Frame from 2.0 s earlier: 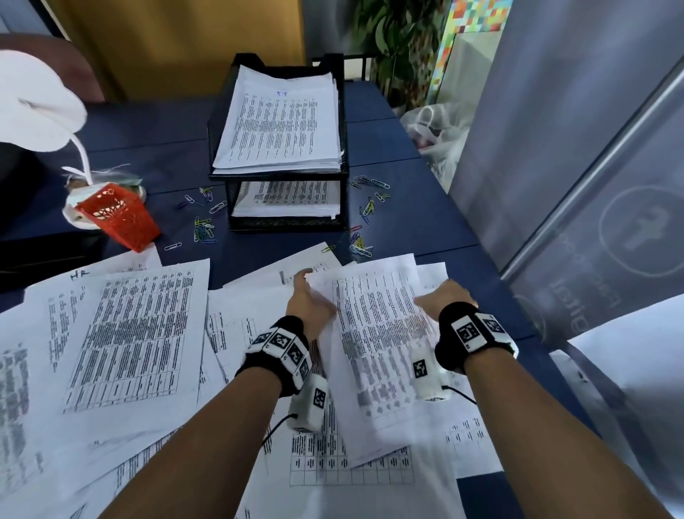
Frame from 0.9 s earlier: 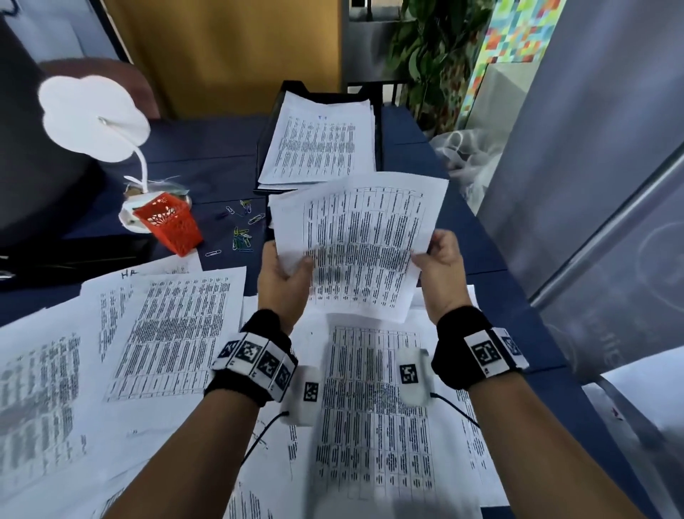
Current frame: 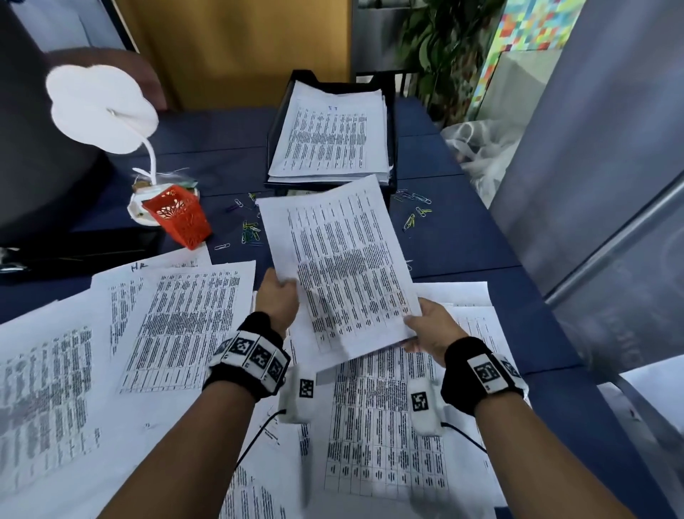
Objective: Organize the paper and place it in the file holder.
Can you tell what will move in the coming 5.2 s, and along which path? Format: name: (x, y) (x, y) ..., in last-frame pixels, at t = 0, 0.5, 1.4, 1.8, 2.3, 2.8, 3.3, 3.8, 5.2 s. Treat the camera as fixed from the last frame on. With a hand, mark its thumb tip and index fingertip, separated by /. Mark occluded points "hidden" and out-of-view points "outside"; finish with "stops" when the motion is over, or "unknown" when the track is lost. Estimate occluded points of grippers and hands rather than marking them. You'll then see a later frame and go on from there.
stack of printed sheets: (340, 273) (345, 253) (326, 205) (328, 206) stops
stack of printed sheets: (387, 419) (387, 419) (387, 419) (387, 419) (387, 419) (387, 419) (399, 411) (394, 410) (390, 352)
left hand: (290, 278)/(288, 271) (277, 279)/(279, 271) (305, 319)/(270, 287) (304, 320)/(270, 288) (304, 318)/(274, 285) (343, 319)/(329, 311) (354, 329)/(357, 327) (328, 331)/(329, 324) (322, 282)/(307, 280)
right hand: (404, 318)/(397, 307) (395, 305)/(389, 294) (370, 218)/(370, 208) (381, 220)/(383, 221) (407, 258)/(405, 258) (434, 312)/(436, 304) (437, 323)/(441, 302) (476, 343)/(507, 328) (444, 309)/(440, 301)

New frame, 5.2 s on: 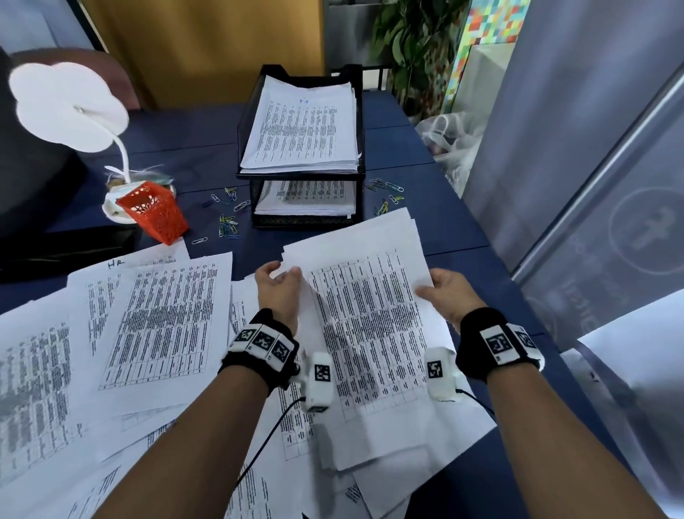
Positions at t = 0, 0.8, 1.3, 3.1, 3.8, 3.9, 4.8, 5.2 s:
stack of printed sheets: (366, 332) (348, 216) (349, 217) (301, 112) (305, 121) stops
stack of printed sheets: hidden (377, 373) (377, 373) (377, 373) (377, 373) (377, 373) (377, 373) (350, 369)
left hand: (296, 267)/(282, 265) (286, 225)/(273, 218) (299, 240)/(289, 226) (237, 162)/(240, 152) (262, 161)/(256, 165) (265, 168)/(259, 164) (289, 325)/(284, 306) (269, 305)/(272, 297)
right hand: (413, 287)/(409, 280) (403, 239)/(410, 221) (388, 249)/(391, 226) (357, 172)/(354, 156) unknown

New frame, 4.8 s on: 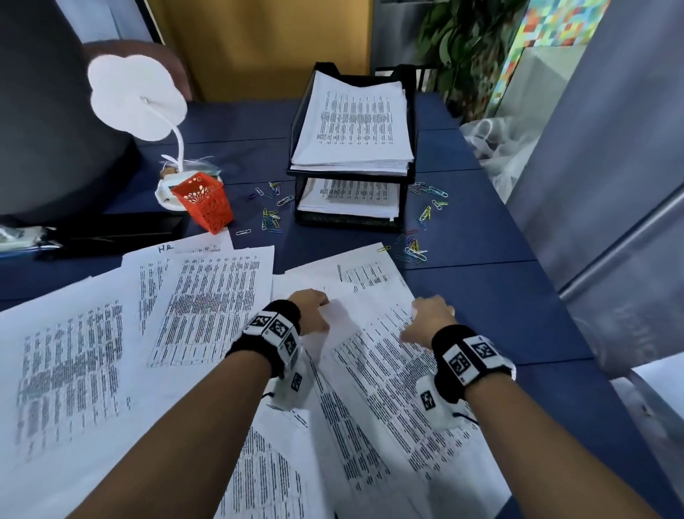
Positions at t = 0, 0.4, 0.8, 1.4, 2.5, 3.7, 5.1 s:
stack of printed sheets: (398, 385) (382, 373) (344, 367) (269, 350) (266, 364) (261, 355) (229, 207)
left hand: (328, 323)/(322, 304) (311, 302)/(314, 294) (220, 286)/(213, 288) (174, 307)/(165, 299) (153, 287)/(122, 282) (201, 294)/(193, 283) (155, 232)/(144, 211)
right hand: (402, 332)/(418, 308) (399, 310)/(401, 305) (357, 304)/(365, 297) (300, 304)/(300, 295) (286, 299)/(292, 298) (281, 295)/(287, 291) (253, 235)/(250, 207)

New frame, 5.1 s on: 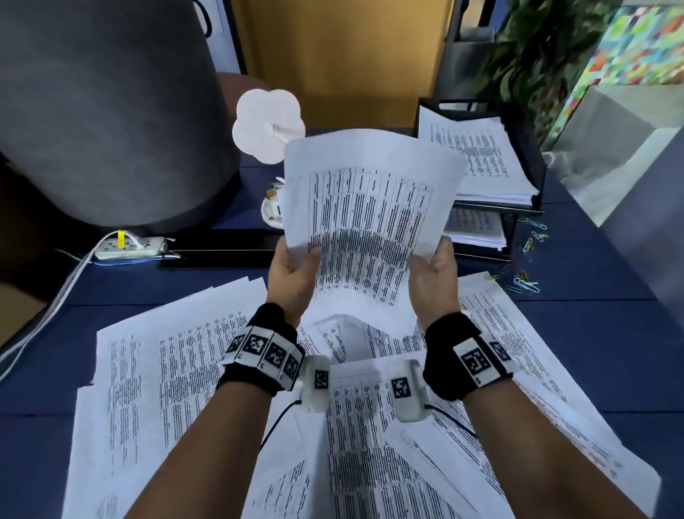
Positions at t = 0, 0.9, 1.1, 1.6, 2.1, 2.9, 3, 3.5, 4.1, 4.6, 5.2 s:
stack of printed sheets: (366, 230) (378, 225) (381, 203) (456, 180) (482, 142) (474, 151) stops
printed sheets with red IT mark: (460, 460) (460, 460) (460, 460) (460, 460) (460, 460) (460, 460) (460, 460) (460, 460) (460, 460) (460, 460) (507, 437)
left hand: (317, 251)/(304, 231) (327, 268)/(322, 262) (336, 253)/(332, 245) (382, 250)/(385, 243) (419, 206)/(419, 188) (427, 185)/(419, 182) (431, 184)/(425, 186) (442, 225)/(434, 192) (439, 325)/(425, 311) (454, 380)/(441, 365) (379, 386)/(378, 359)
right hand: (411, 260)/(414, 234) (412, 301)/(405, 286) (424, 296)/(418, 290) (486, 274)/(481, 267) (533, 222)/(523, 213) (534, 195)/(532, 177) (531, 193)/(529, 175) (538, 190)/(537, 184) (509, 327)/(506, 321) (512, 371)/(506, 349) (506, 356)/(498, 353)

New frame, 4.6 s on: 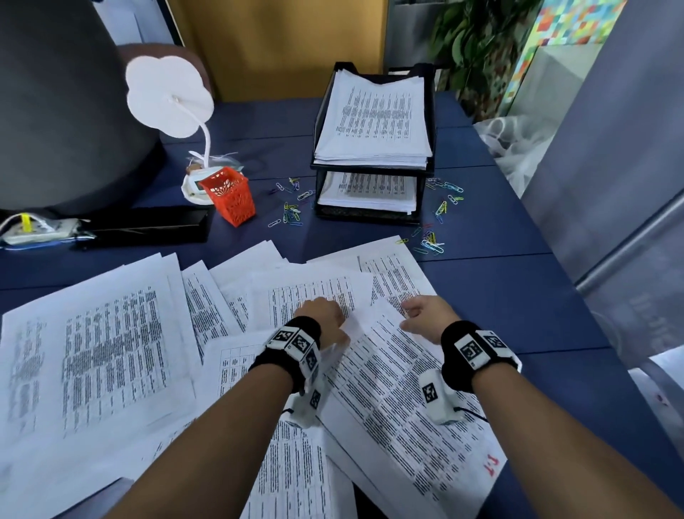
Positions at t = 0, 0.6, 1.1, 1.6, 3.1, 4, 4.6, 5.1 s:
printed sheets with red IT mark: (404, 407) (390, 381) (391, 383) (369, 380) (324, 234) (335, 226) (375, 146) (382, 106)
left hand: (346, 337)/(339, 325) (275, 347)/(281, 323) (267, 357)/(263, 332) (281, 288)/(280, 291) (262, 243)/(250, 235) (281, 256)/(282, 247) (307, 212)/(310, 198) (320, 150)/(326, 147)
right hand: (401, 326)/(402, 306) (395, 312)/(393, 311) (392, 315)/(398, 303) (369, 304)/(385, 292) (368, 243)/(365, 221) (371, 287)/(366, 279) (413, 211)/(408, 211) (426, 159)/(419, 149)

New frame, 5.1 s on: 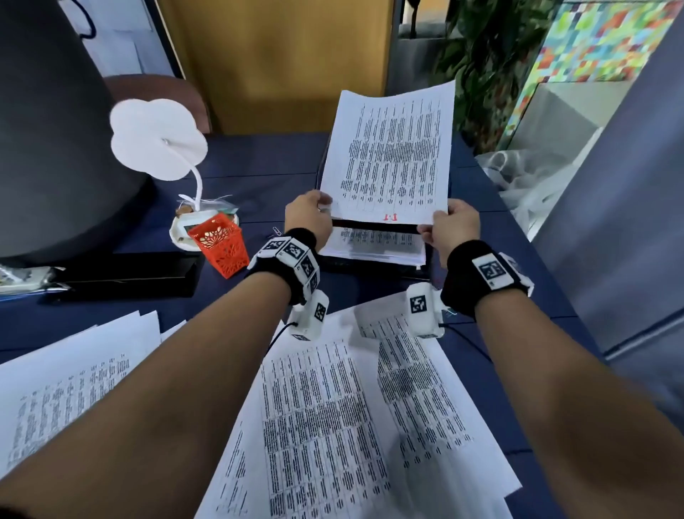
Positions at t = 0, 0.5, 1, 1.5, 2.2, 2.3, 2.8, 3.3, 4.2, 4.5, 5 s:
printed sheets with red IT mark: (391, 158) (387, 164) (375, 176) stops
stack of printed sheets: (321, 428) (321, 428) (321, 428) (321, 428) (321, 428) (321, 428) (332, 419) (338, 370) (294, 278) (302, 282) (359, 317)
left hand: (322, 206)/(329, 201) (330, 197)/(328, 201) (324, 249)/(325, 226) (300, 360)/(288, 325) (298, 371)/(288, 311) (299, 372)/(291, 314) (307, 341)/(284, 329) (281, 348)/(278, 343) (234, 318)/(229, 311) (239, 314)/(240, 301) (301, 338)/(288, 319)
right hand: (440, 217)/(432, 204) (444, 209)/(438, 194) (426, 247)/(424, 236) (394, 348)/(391, 338) (367, 369)/(379, 343) (368, 370)/(378, 344) (364, 364)/(369, 355) (384, 349)/(387, 342) (340, 320)/(355, 297) (355, 334)/(355, 324) (412, 366)/(402, 354)

